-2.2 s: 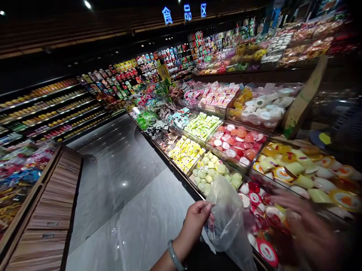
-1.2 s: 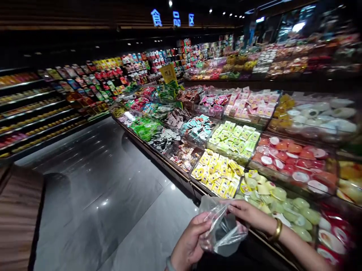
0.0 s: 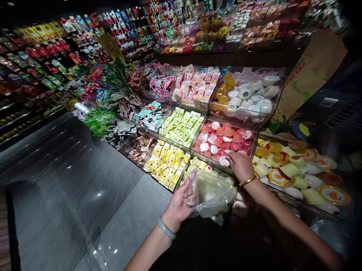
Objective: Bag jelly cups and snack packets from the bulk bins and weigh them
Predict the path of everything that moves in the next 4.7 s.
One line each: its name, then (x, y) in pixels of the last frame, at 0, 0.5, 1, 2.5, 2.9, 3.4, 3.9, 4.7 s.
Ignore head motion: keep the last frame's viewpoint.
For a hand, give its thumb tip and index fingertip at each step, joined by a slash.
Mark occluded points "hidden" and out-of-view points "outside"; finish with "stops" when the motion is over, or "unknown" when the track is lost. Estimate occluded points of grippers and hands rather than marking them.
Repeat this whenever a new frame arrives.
clear plastic bag: (212, 196) (207, 189) (214, 183) (241, 188) (237, 188) (228, 186) (238, 189) (234, 186)
red jelly cup with white lid: (225, 161) (206, 192) hidden (230, 187) (228, 191) hidden hidden hidden
orange jelly cup: hidden hidden hidden (297, 155) (294, 151) (234, 187) (234, 192) (233, 191)
orange jelly cup: (262, 152) (262, 152) (262, 152) (262, 152) (262, 152) (262, 152) (260, 151) (248, 173)
left hand: (189, 179)/(195, 172) (193, 172)/(197, 167) (197, 170)/(200, 171) (218, 174)/(219, 181) (215, 175)/(213, 188) (215, 175)/(217, 179) (216, 176)/(219, 169) (216, 173)/(221, 166)
right hand: (228, 157)/(228, 158) (208, 183)/(206, 182) (233, 166)/(231, 167) (281, 155)/(291, 155) (288, 152)/(296, 147) (235, 192)/(231, 177) (261, 153)/(263, 144) (254, 174)/(252, 166)

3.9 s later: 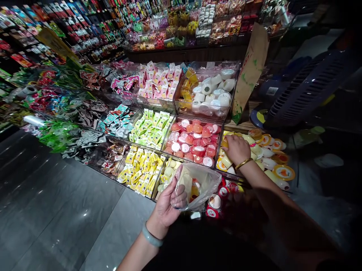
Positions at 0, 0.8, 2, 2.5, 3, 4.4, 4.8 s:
clear plastic bag: (198, 188) (194, 186) (195, 189) (191, 189) (198, 188) (195, 191) (195, 190)
orange jelly cup: (226, 144) (209, 169) (191, 191) hidden hidden hidden hidden
orange jelly cup: (236, 138) (236, 138) (235, 137) (190, 191) (193, 189) (190, 194) (190, 194)
jelly cup with yellow lid: hidden hidden hidden (259, 167) (257, 164) (199, 199) (199, 199)
right hand: (224, 146)/(226, 137) (209, 171)/(209, 163) (229, 142)/(232, 133) (197, 193)/(189, 181) (245, 161)/(251, 150) (232, 165)/(230, 162) (234, 163)/(232, 164)

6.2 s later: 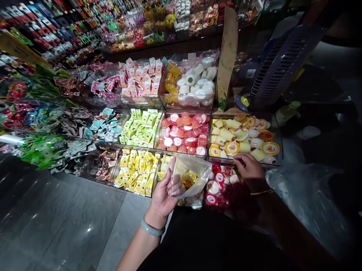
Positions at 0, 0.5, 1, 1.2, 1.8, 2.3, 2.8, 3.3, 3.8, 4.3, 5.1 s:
clear plastic bag: (191, 177) (191, 176) (189, 176) (189, 177) (188, 177) (189, 179) (189, 175) (182, 182) (185, 182) (184, 180) (181, 185)
pale yellow jelly cup: (241, 135) (240, 134) (235, 132) (203, 159) hidden hidden hidden hidden hidden hidden hidden
jelly cup with yellow lid: hidden hidden hidden (242, 148) (242, 148) (244, 145) (235, 146) (183, 182) (181, 183) hidden hidden
jelly cup with yellow lid: hidden hidden hidden hidden hidden hidden hidden (223, 137) (222, 138) (221, 141) (174, 189)
left hand: (170, 171)/(175, 161) (171, 168)/(175, 158) (169, 169)/(173, 160) (169, 169)/(174, 161) (168, 172)/(172, 161) (169, 172)/(173, 161) (169, 173)/(173, 163) (164, 176)/(169, 165) (162, 177)/(168, 165) (161, 177)/(167, 166) (160, 182)/(167, 169)
right hand: (235, 160)/(233, 159) (237, 138)/(242, 129) (232, 136)/(235, 125) (204, 163)/(202, 149) (214, 163)/(210, 159) (243, 152)/(238, 141) (230, 153)/(237, 145) (193, 176)/(190, 170) (219, 145)/(217, 136) (218, 143)/(220, 134) (187, 171)/(185, 158)

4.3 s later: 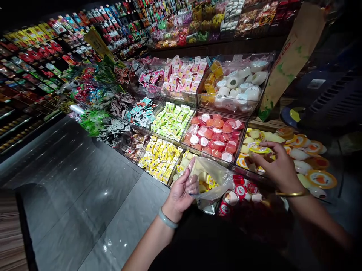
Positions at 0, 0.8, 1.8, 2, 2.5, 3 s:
clear plastic bag: (210, 180) (205, 184) outside outside outside hidden
jelly cup with yellow lid: (260, 151) (205, 185) hidden hidden hidden hidden
left hand: (188, 170)/(194, 161) (188, 174)/(194, 164) (177, 267)/(176, 232) outside outside unknown
right hand: (254, 152)/(259, 145) (212, 171)/(212, 159) (161, 253)/(159, 253) outside outside unknown

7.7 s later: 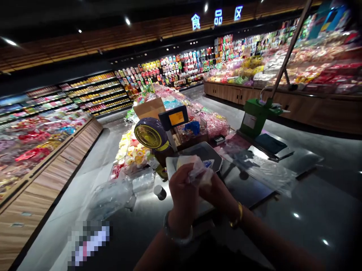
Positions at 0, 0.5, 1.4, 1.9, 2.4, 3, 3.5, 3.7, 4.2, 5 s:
clear plastic bag: (197, 172) (196, 165) (195, 164) (196, 161) stops
left hand: (202, 171)/(199, 166) (194, 153)/(192, 149) (201, 177)/(189, 163) (198, 173)/(180, 159) (206, 195)/(192, 180) (204, 193)/(193, 179) stops

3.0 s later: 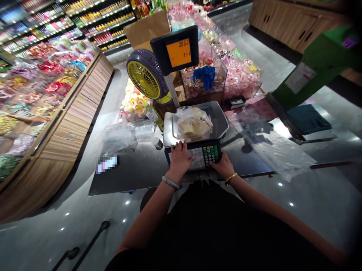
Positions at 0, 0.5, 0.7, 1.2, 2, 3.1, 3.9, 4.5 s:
left hand: (192, 156)/(185, 141) (193, 156)/(185, 141) (193, 156)/(185, 141) (194, 156)/(185, 140) (193, 155)/(185, 140) (192, 152)/(188, 142) (202, 164)/(201, 165) (202, 164)/(201, 166)
right hand: (210, 162)/(219, 154) (208, 162)/(219, 153) (208, 162)/(219, 152) (218, 167)/(218, 153) (217, 166)/(218, 158) (220, 157)/(218, 154) (223, 156)/(220, 156) (224, 149)/(224, 145)

